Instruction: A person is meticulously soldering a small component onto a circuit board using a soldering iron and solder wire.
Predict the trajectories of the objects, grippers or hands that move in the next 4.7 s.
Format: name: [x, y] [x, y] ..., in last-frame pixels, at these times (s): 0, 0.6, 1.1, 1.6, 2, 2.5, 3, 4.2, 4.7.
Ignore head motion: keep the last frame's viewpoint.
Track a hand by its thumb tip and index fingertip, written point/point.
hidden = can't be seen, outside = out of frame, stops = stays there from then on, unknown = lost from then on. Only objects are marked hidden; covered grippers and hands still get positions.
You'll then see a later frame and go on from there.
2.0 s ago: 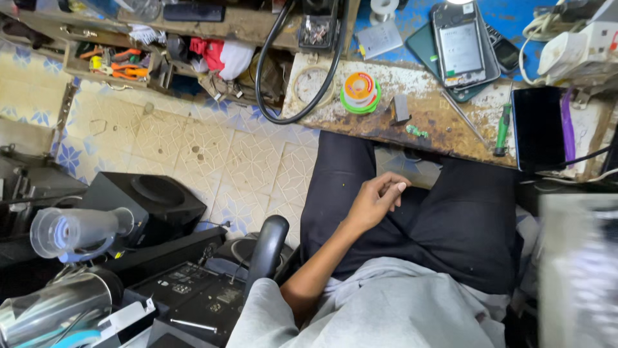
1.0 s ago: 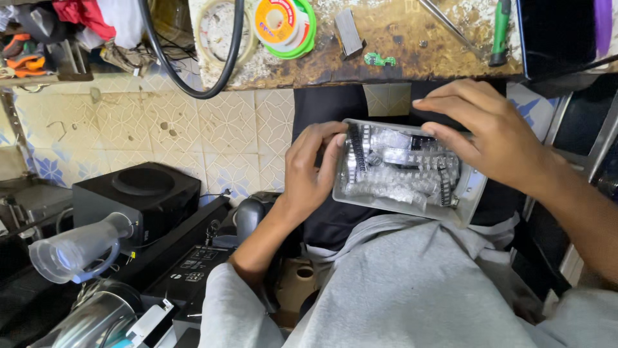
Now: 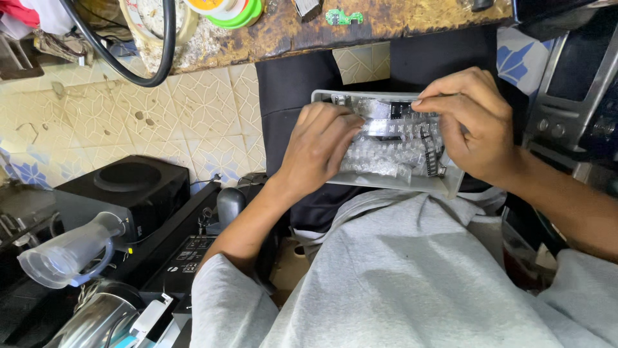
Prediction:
small clear plastic bag of components: hidden hidden hidden [381, 152] [383, 139] [385, 141] [383, 139] [361, 144] [365, 148]
left hand: [357, 130]/[360, 121] [363, 151]/[347, 139] [364, 159]/[352, 152] [376, 140]/[372, 126] [379, 122]/[398, 134] [369, 124]/[380, 137] [394, 153]/[397, 118] [340, 112]/[374, 115] [332, 106]/[359, 136]
right hand: [445, 95]/[418, 107] [443, 93]/[415, 107] [442, 98]/[418, 106] [389, 163]/[381, 164] [390, 149]/[387, 152] [400, 143]/[390, 147] [392, 145]/[385, 128] [377, 170]/[372, 168] [373, 184]/[370, 184]

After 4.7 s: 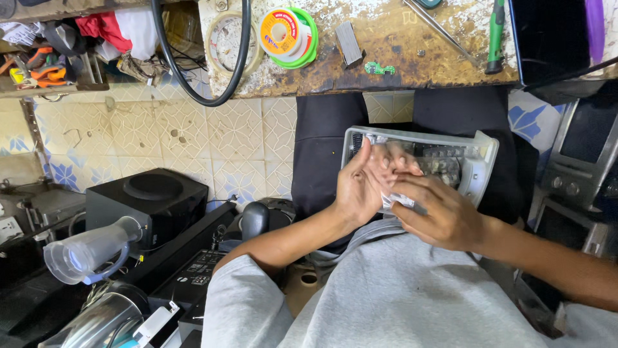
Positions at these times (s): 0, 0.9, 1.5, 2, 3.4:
small clear plastic bag of components: [391, 176] [399, 180] [407, 163] [412, 168] [401, 165]
left hand: [364, 138]/[386, 164] [381, 145]/[405, 167] [384, 151]/[393, 149] [369, 145]/[408, 158] [390, 151]/[381, 130]
right hand: [395, 208]/[393, 207] [404, 194]/[410, 175] [423, 182]/[429, 160] [422, 180]/[429, 158] [420, 182]/[414, 173]

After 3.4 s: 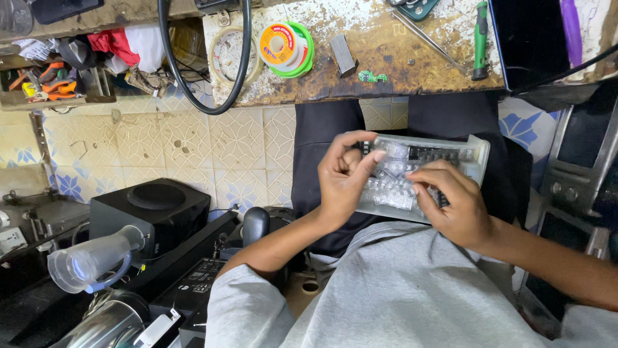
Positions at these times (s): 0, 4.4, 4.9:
left hand: [382, 153]/[374, 133] outside outside

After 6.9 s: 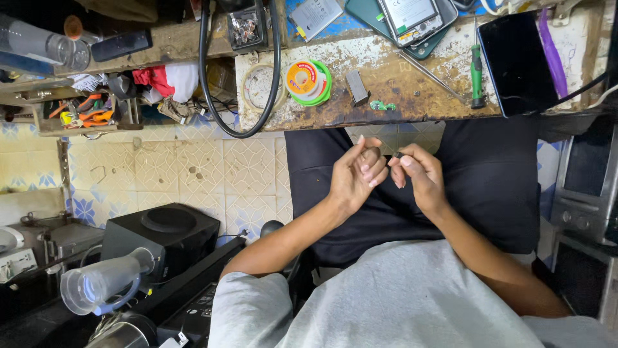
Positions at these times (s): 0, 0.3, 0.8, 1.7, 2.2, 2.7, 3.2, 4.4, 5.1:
tiny silver charging port connector: hidden [365, 165] [368, 165] [370, 168] [371, 170] hidden hidden [368, 166] [400, 155]
short black USB plug stub: [398, 156] [404, 163] [383, 166] [390, 158] [398, 160] [398, 157] [400, 160] [398, 180] [425, 173]
left hand: [363, 139]/[381, 141] [351, 136]/[376, 133] [352, 134]/[385, 124] [360, 136]/[390, 126] [362, 138]/[393, 128] [376, 142]/[390, 155] [387, 148]/[389, 157] [351, 132]/[386, 134] [395, 153]/[402, 153]
right hand: [403, 158]/[391, 164] [407, 164]/[395, 169] [386, 169]/[384, 170] [389, 161]/[396, 170] [398, 162]/[401, 175] [400, 160]/[399, 167] [394, 160]/[392, 157] [378, 173]/[378, 166] [405, 158]/[403, 152]

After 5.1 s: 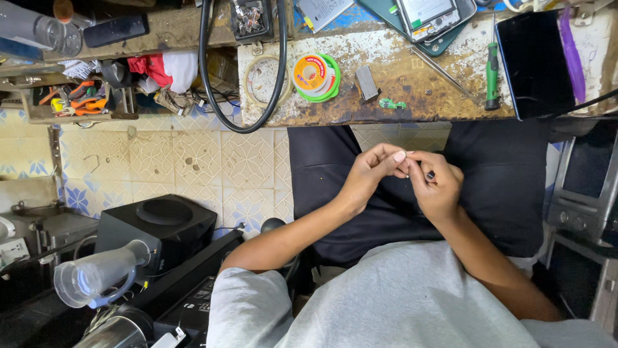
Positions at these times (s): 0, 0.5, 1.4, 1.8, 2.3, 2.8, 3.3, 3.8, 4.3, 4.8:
short black USB plug stub: [431, 175] [429, 175] [408, 154] stops
left hand: [401, 154]/[408, 154] [401, 158]/[406, 154] [393, 149]/[398, 146] stops

